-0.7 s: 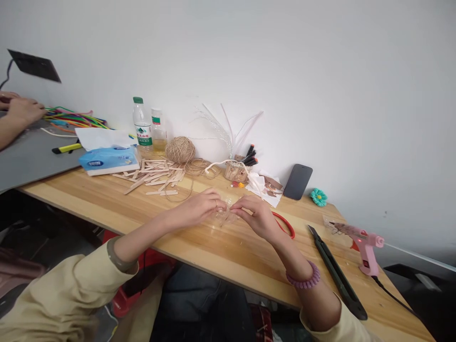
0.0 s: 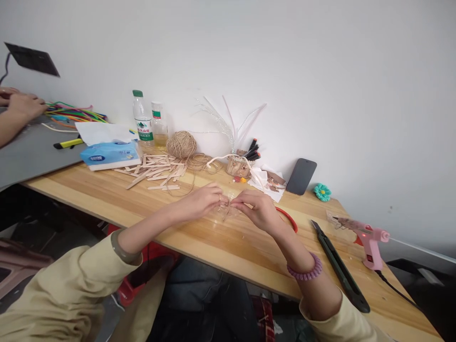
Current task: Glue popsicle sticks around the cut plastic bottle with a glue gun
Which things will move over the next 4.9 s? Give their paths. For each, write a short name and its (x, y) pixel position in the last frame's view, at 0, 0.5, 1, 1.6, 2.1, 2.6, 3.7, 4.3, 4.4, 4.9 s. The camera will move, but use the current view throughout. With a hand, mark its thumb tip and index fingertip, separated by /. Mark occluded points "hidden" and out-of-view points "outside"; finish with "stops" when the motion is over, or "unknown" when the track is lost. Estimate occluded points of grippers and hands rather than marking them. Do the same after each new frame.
clear cut plastic bottle: (224, 207) (225, 206) (231, 206) (228, 207) (229, 207) (231, 197) (229, 196) (222, 200) stops
left hand: (224, 203)/(229, 207) (225, 202)/(228, 208) (226, 214)/(227, 208) (233, 210)/(227, 211) (231, 211)/(227, 210) (229, 218)/(236, 180) (219, 206)/(236, 172) (221, 204)/(231, 197) (222, 204)/(229, 200) (221, 200)/(228, 202)
right hand: (232, 204)/(230, 206) (230, 204)/(231, 205) (239, 198)/(232, 193) (231, 208)/(232, 210) (233, 207)/(232, 211) (261, 188)/(254, 186) (259, 209)/(246, 209) (234, 212)/(232, 209) (232, 209)/(230, 209) (245, 198)/(238, 198)

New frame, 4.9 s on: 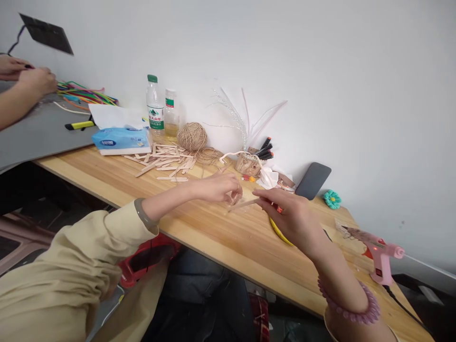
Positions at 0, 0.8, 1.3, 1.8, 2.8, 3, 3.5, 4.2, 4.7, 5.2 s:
clear cut plastic bottle: (232, 198) (232, 198) (234, 199) (236, 199) (235, 200) (236, 200) (237, 198) (239, 198) (239, 198) (245, 196)
left hand: (231, 198)/(238, 200) (232, 199)/(235, 200) (233, 201)/(235, 202) (239, 204)/(235, 203) (237, 204)/(234, 203) (238, 203)/(235, 203) (239, 203)/(235, 202) (244, 202)/(235, 201) (239, 203)/(234, 200) (238, 207)/(253, 186)
right hand: (260, 200)/(252, 198) (251, 201)/(245, 203) (247, 200)/(245, 202) (246, 198)/(250, 197) (244, 199)/(247, 199) (244, 198)/(247, 199) (241, 203)/(246, 203) (241, 201)/(244, 202) (242, 200)/(244, 201) (259, 200)/(260, 190)

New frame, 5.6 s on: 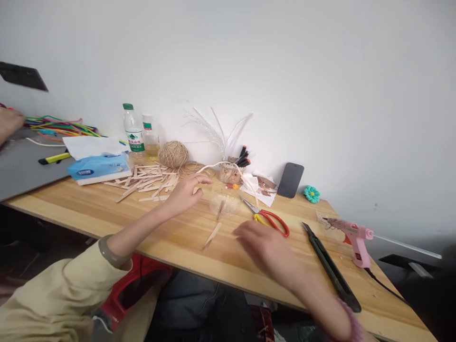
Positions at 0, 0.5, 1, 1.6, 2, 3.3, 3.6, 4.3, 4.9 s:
clear cut plastic bottle: (222, 203) (222, 203) (224, 203) (222, 206) (221, 206) (223, 206) (225, 202) (230, 185) (232, 196)
wooden popsicle stick: (212, 236) (218, 245) (221, 229) (223, 213) (221, 212) (222, 213) (233, 205) (243, 233) (243, 233)
left hand: (199, 189)/(212, 185) (207, 191)/(219, 193) (208, 198)/(223, 194) (216, 207)/(228, 202) (219, 206)/(224, 208) (223, 206)/(224, 210) (219, 203)/(221, 206) (224, 200)/(218, 198) (233, 224)/(239, 222)
right hand: (241, 236)/(235, 236) (209, 282)/(205, 263) (244, 245)/(233, 243) (230, 208)/(228, 210) (228, 203)/(227, 205) (224, 206)/(226, 205) (242, 199)/(245, 200) (236, 212)/(239, 189) (244, 220)/(247, 207)

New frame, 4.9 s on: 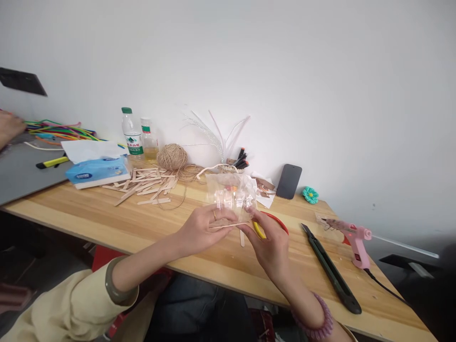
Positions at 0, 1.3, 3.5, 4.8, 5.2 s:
clear cut plastic bottle: (230, 198) (250, 241) (256, 244) (256, 250) (256, 249)
pink hot glue gun: (353, 235) (353, 235) (370, 299) (343, 298) (347, 304)
left hand: (232, 225)/(237, 224) (233, 265)/(223, 207) (253, 255)/(236, 232) (258, 265)/(238, 233) (256, 263)/(238, 233)
right hand: (242, 222)/(245, 209) (257, 277)/(281, 227) (348, 298)/(337, 313) (322, 297)/(303, 268) (319, 307)/(302, 273)

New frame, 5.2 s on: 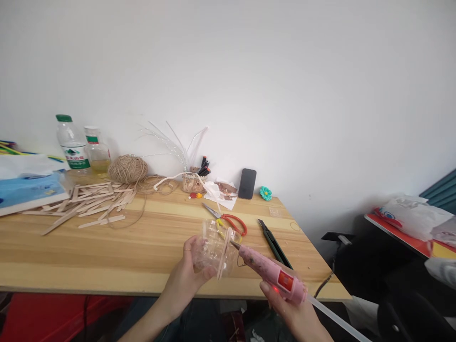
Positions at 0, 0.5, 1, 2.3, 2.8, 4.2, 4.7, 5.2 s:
clear cut plastic bottle: (214, 248) (215, 248) (215, 245) (209, 237) (204, 236) (163, 215) (173, 222) (181, 224)
wooden popsicle stick: hidden hidden hidden hidden hidden (202, 248) (202, 229) (199, 220)
pink hot glue gun: (274, 274) (270, 279) (268, 284) (288, 281) (296, 218) (291, 218) stops
left hand: (213, 261)/(199, 237) (212, 258)/(199, 239) (209, 255)/(197, 238) (204, 247)/(194, 236) (200, 247)/(191, 233) (153, 223)/(154, 220) (158, 227)/(161, 222) (170, 231)/(169, 221)
right hand: (256, 282)/(246, 259) (256, 284)/(244, 260) (252, 294)/(241, 269) (279, 285)/(263, 257) (290, 215)/(291, 227) (202, 287)/(199, 262) (210, 218)/(211, 218) (202, 209)/(202, 203)

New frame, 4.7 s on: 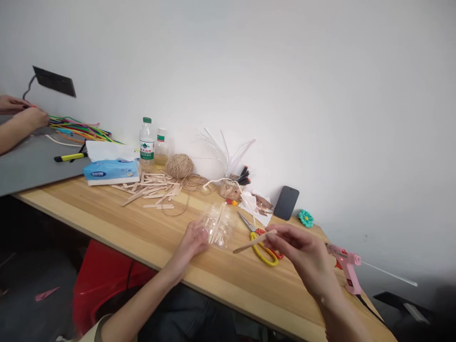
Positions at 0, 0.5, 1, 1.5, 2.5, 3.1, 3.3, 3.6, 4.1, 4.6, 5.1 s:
clear cut plastic bottle: (217, 225) (225, 229) (216, 233) (214, 234) (216, 227) stops
wooden popsicle stick: (253, 242) (247, 231) (239, 247) (238, 251) (231, 263) (227, 240) (225, 240) (224, 235) stops
left hand: (207, 226)/(205, 221) (218, 234)/(213, 223) (206, 238)/(206, 204) (209, 236)/(226, 228) (215, 231)/(226, 228) (218, 227)/(223, 232) stops
right hand: (266, 235)/(261, 233) (253, 222)/(250, 215) (247, 235)/(243, 232) (252, 246)/(247, 249) (239, 248)/(242, 253) (238, 233)/(234, 234) (234, 233)/(232, 236) (232, 232)/(230, 234) (232, 228)/(231, 230) stops

